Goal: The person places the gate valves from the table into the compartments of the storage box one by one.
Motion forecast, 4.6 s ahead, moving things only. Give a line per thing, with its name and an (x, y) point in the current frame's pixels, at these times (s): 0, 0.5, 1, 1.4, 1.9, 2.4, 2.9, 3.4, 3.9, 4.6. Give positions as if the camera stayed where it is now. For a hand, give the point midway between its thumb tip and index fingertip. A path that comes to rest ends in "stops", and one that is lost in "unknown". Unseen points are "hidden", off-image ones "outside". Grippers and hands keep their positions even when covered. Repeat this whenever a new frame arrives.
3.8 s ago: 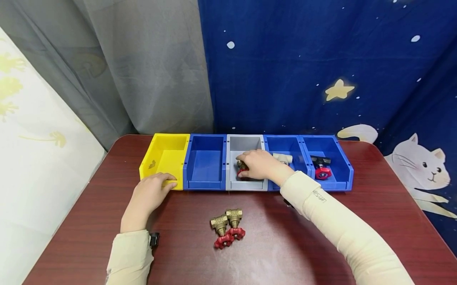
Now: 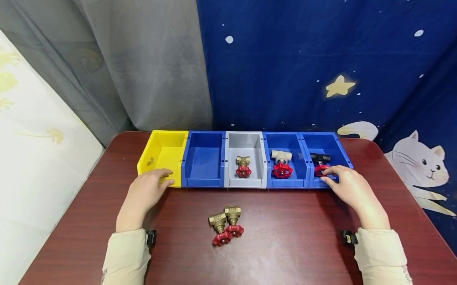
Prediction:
brass gate valve with red handwheel: (219, 229) (219, 229) (219, 229) (219, 229) (219, 229) (219, 229) (221, 228) (221, 228) (219, 228) (209, 226)
left hand: (167, 177) (165, 175) (167, 173) (174, 180) (207, 200) (225, 221) (223, 229) (222, 229) (219, 230) (210, 226)

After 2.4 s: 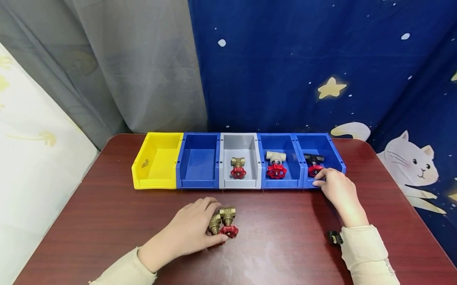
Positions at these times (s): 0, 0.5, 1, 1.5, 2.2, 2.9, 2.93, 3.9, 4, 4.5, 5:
brass gate valve with red handwheel: (215, 229) (216, 229) (216, 229) (214, 228) (204, 227) (200, 200) (200, 199) (200, 174) (201, 173) (204, 163) (205, 161)
left hand: (219, 222) (217, 229) (216, 229) (214, 230) (205, 227) (202, 199) (202, 199) (201, 175) (201, 173) (205, 163) (204, 161)

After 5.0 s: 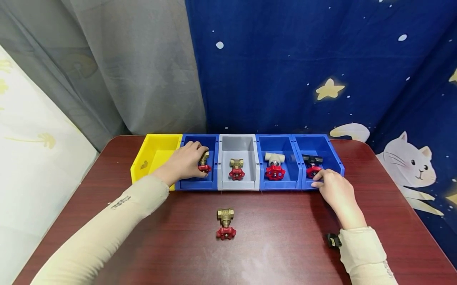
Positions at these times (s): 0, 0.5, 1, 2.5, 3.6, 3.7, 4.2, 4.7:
left hand: (203, 162) (200, 163) (203, 166) (202, 165) (207, 193) (209, 195) (216, 204) (225, 219)

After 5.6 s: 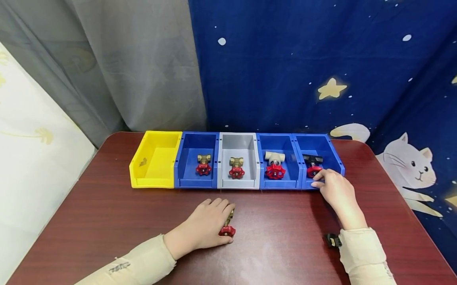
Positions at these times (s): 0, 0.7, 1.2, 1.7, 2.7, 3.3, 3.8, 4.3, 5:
brass gate valve with red handwheel: (227, 222) (227, 224) (227, 227) (218, 226) (187, 207) (172, 194) (165, 181) (159, 170) (157, 161)
left hand: (230, 223) (230, 225) (231, 225) (223, 224) (192, 205) (176, 190) (168, 178) (160, 167) (157, 158)

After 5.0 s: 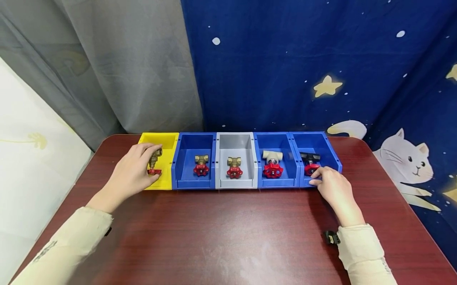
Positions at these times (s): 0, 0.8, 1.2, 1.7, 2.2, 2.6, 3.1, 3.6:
brass gate valve with red handwheel: (154, 162) (158, 159) (162, 160) stops
left hand: (154, 159) (159, 157) (162, 160) (163, 162) (163, 162) (164, 162) (162, 161) (161, 159)

